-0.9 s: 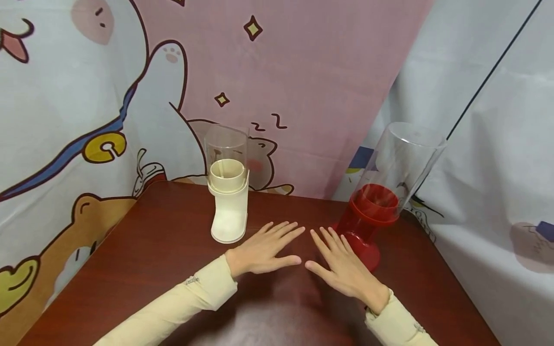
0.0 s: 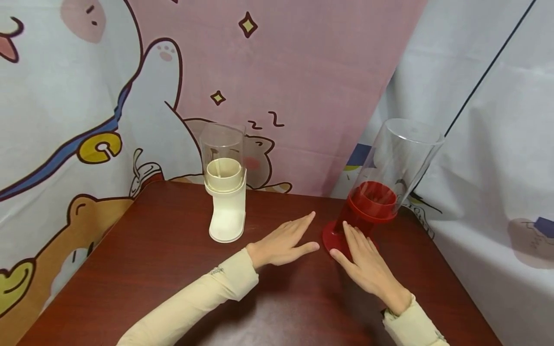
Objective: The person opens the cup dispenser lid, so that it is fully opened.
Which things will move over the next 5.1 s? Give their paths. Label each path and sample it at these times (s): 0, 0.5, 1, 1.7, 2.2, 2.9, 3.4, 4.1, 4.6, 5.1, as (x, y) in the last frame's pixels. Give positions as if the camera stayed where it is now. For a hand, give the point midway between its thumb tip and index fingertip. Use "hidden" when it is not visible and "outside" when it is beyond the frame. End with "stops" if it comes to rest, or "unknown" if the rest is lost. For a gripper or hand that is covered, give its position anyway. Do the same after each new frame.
red cup dispenser base: (364, 221) (364, 221) (364, 221) (362, 221) (362, 222) (351, 226) (350, 228) (344, 229) (334, 238) (319, 244)
large clear cylindrical dispenser lid: (397, 166) (397, 166) (397, 166) (396, 165) (396, 166) (381, 169) (378, 170) (377, 171) (363, 178) (345, 180)
left hand: (323, 230) (329, 210) (332, 181) (356, 183) (357, 188) (351, 204) (345, 203) (341, 183) (327, 201) (315, 214)
right hand: (344, 238) (378, 229) (411, 210) (409, 198) (406, 199) (391, 195) (391, 194) (390, 201) (373, 200) (353, 200)

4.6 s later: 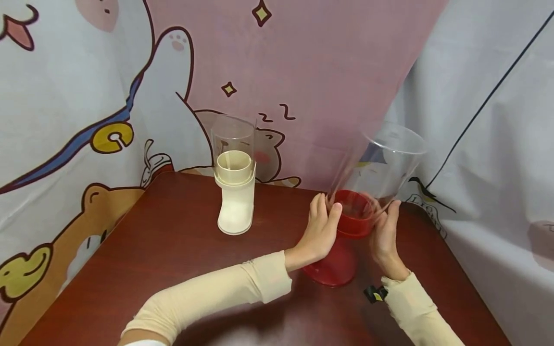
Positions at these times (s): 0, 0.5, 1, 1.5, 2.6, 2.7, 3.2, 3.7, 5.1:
red cup dispenser base: (345, 235) (330, 241) (320, 241) stops
large clear cylindrical dispenser lid: (377, 175) (358, 176) (348, 175) stops
left hand: (338, 197) (326, 210) (317, 222) (322, 227) stops
right hand: (386, 197) (366, 197) (376, 178) (371, 157) (377, 163) (377, 164) (376, 161) (378, 165) (373, 168)

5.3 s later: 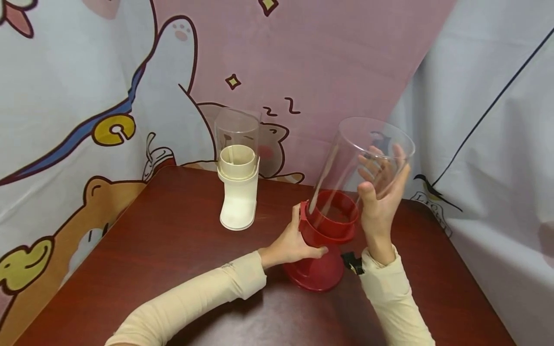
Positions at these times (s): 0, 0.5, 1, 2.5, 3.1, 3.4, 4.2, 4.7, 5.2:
right hand: (388, 163) (391, 164) (385, 168) (379, 168) (384, 168) (379, 168) (377, 148) (382, 154) (383, 170)

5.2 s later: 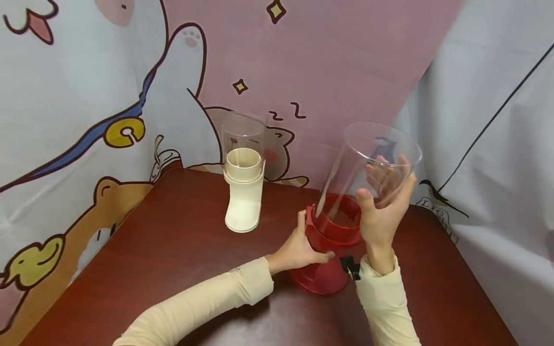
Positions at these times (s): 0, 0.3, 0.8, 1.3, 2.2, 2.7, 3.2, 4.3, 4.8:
large clear cylindrical dispenser lid: (364, 178) (360, 176) (363, 176) (369, 175) (428, 179) (453, 188) (456, 195) (443, 211) (433, 216)
right hand: (389, 172) (383, 164) (389, 158) (402, 155) (474, 163) (493, 173) (491, 182) (464, 196) (455, 203)

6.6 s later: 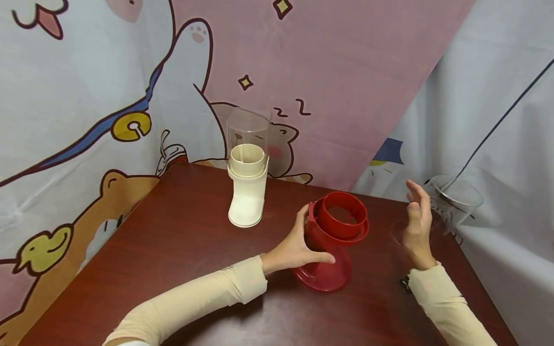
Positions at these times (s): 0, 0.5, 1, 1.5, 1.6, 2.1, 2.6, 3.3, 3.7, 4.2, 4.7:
red cup dispenser base: (332, 242) (332, 241) (330, 243) (332, 242) (333, 242) (335, 241) (335, 240) (336, 241) (336, 241) (337, 241) (347, 240)
left hand: (329, 227) (318, 237) (330, 241) (332, 239) (333, 238) (328, 220) (324, 210) (314, 198) (325, 195) (332, 199) (343, 198)
right hand: (420, 192) (372, 178) (360, 183) (363, 188) (366, 189) (376, 196) (384, 208) (393, 208) (381, 201) (376, 206) (385, 209)

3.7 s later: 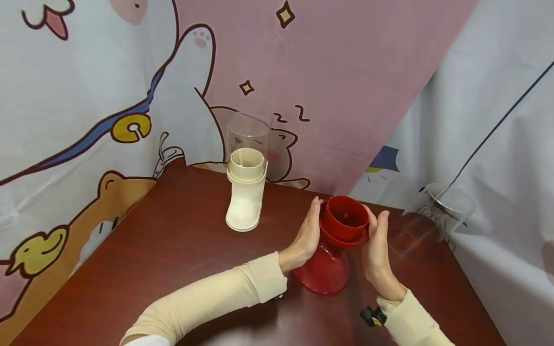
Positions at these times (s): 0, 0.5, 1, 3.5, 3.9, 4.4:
red cup dispenser base: (334, 245) (335, 245) (345, 245) (379, 215) stops
left hand: (324, 200) (331, 204) (341, 203) (374, 182) (355, 178) (315, 193)

